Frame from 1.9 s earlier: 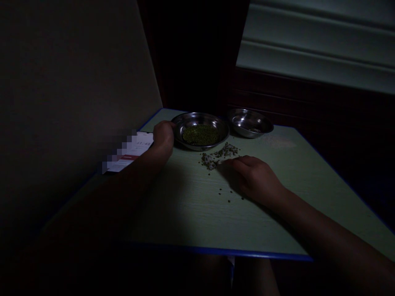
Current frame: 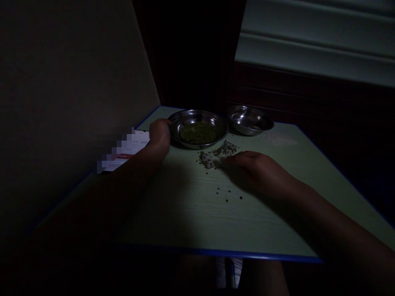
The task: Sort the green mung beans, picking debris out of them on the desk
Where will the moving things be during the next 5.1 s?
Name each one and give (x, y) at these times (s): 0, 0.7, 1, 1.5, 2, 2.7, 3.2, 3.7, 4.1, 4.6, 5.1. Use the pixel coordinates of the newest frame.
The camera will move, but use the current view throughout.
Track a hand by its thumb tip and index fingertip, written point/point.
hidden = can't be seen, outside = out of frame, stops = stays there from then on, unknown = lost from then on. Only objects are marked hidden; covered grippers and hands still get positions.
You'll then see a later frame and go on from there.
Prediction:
small clear plastic scoop: (219, 163) (223, 162) (221, 163) (224, 165) (220, 164) (222, 172) (221, 169) (222, 164) (219, 169) stops
right hand: (238, 170)/(219, 165) (239, 168)/(222, 164) (237, 170)/(220, 164) (239, 172)/(222, 167) (236, 172)/(218, 164) (239, 182)/(221, 176) (236, 174)/(219, 172) (236, 171)/(223, 165) (232, 179)/(221, 174) stops

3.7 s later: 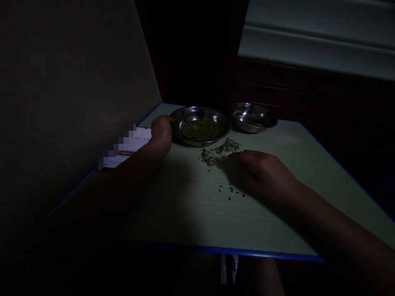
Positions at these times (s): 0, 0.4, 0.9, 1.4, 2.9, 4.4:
small clear plastic scoop: (224, 162) (221, 167) (223, 166) (220, 166) (222, 163) (212, 168)
right hand: (238, 169)/(225, 162) (234, 177)/(222, 171) (236, 178)/(222, 171) (234, 175)/(221, 171) (236, 168)/(225, 165) (234, 173)/(214, 169)

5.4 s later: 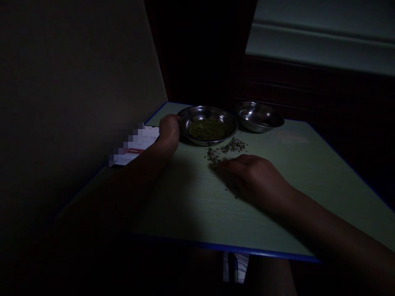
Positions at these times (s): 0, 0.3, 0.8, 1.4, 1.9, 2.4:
small clear plastic scoop: (215, 168) (217, 172) (232, 160) (245, 141) (240, 146) (252, 151)
right hand: (230, 172)/(215, 170) (231, 178)/(211, 176) (253, 163)/(232, 162) (258, 144)/(242, 136) (249, 147)/(236, 144) (267, 151)/(251, 146)

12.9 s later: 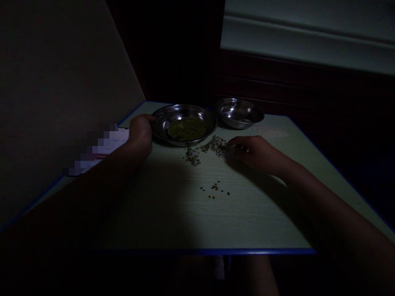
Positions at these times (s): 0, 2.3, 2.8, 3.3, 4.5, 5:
small clear plastic scoop: (227, 152) (214, 180) (214, 179) (214, 180) (213, 172) (217, 167)
right hand: (238, 151)/(222, 147) (222, 178)/(210, 184) (225, 175)/(209, 181) (221, 177)/(208, 183) (222, 171)/(213, 175) (228, 166)/(216, 168)

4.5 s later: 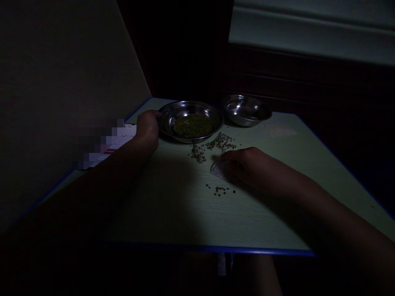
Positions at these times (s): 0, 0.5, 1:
small clear plastic scoop: (218, 169) (222, 164) (240, 150)
right hand: (227, 169)/(217, 172) (233, 164)/(221, 165) (251, 150)/(240, 148)

